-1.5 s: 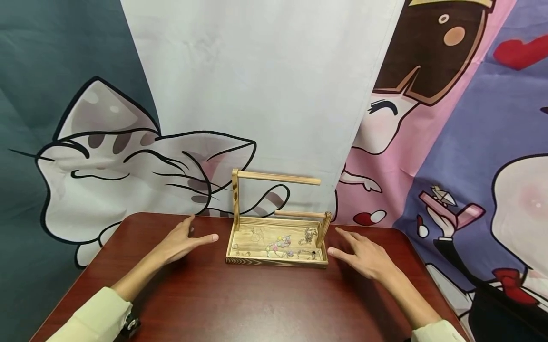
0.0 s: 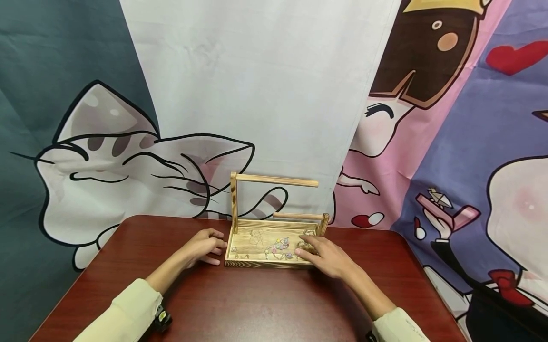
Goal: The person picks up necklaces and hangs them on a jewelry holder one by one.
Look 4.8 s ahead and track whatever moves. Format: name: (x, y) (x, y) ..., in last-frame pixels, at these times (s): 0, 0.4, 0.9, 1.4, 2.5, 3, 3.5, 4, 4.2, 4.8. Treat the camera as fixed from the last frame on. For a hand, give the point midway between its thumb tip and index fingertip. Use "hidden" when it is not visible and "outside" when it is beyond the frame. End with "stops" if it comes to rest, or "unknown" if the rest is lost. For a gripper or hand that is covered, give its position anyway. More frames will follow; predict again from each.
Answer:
right hand: (298, 244) (289, 245) (275, 247) (266, 245) (261, 244) (262, 241) (265, 247) (262, 235) stops

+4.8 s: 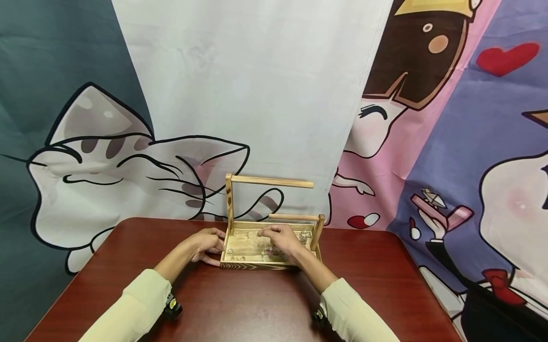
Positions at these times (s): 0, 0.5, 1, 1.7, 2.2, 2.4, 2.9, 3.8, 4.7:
thin metal chain necklace: (259, 242) (261, 241) (267, 235) (280, 221) (290, 209) (293, 204) (302, 184) (320, 169) (309, 189)
right hand: (258, 235) (262, 231) (270, 216) (283, 196) (293, 184) (297, 178) (307, 158) (328, 139) (315, 162)

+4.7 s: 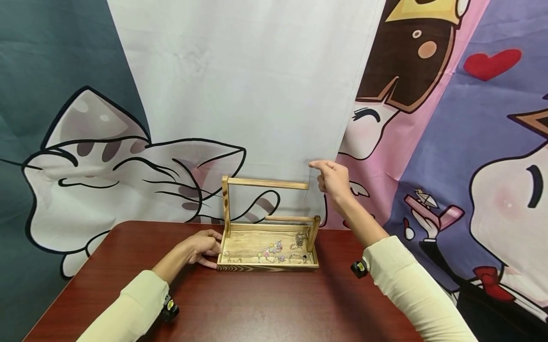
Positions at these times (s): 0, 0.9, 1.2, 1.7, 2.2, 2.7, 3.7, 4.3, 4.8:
thin metal chain necklace: (305, 190) (292, 198) (286, 199) (272, 202) (261, 205) (252, 206) (236, 204) stops
right hand: (311, 164) (293, 171) (286, 174) (271, 177) (259, 182) (250, 182) (229, 183) (229, 189) (235, 196)

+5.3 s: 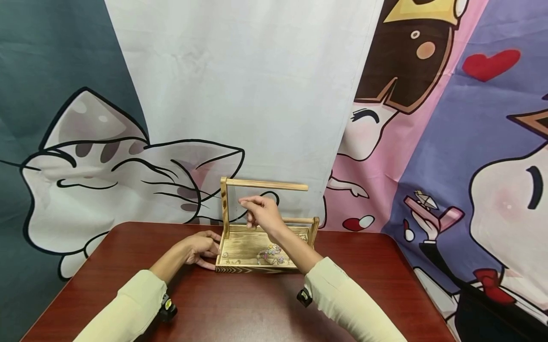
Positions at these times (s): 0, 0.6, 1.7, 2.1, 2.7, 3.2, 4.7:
right hand: (238, 203) (241, 214) (255, 238) (260, 243) (262, 254) (261, 258) (267, 243)

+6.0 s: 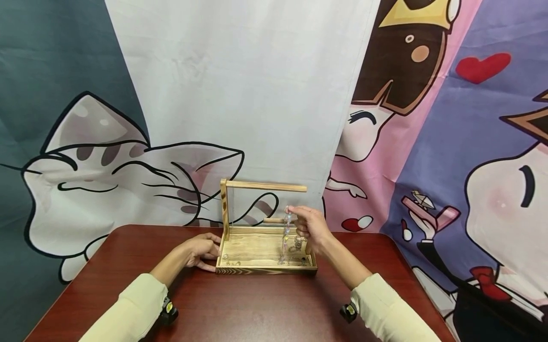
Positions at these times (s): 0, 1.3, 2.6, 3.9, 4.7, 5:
colorful beaded necklace: (286, 237) (292, 223) (312, 189) (310, 179) (301, 187) (296, 189)
right hand: (286, 211) (297, 191) (320, 155) (317, 145) (305, 157) (299, 160)

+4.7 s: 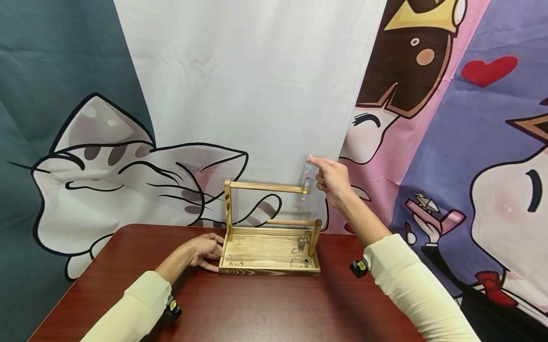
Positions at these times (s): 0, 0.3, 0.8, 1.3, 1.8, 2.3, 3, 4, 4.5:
colorful beaded necklace: (305, 188) (300, 191) (291, 194) (284, 197) (276, 201) (267, 204) (252, 209) (246, 211) (249, 217)
right hand: (308, 159) (303, 162) (293, 167) (284, 170) (276, 174) (265, 178) (248, 186) (248, 196) (254, 204)

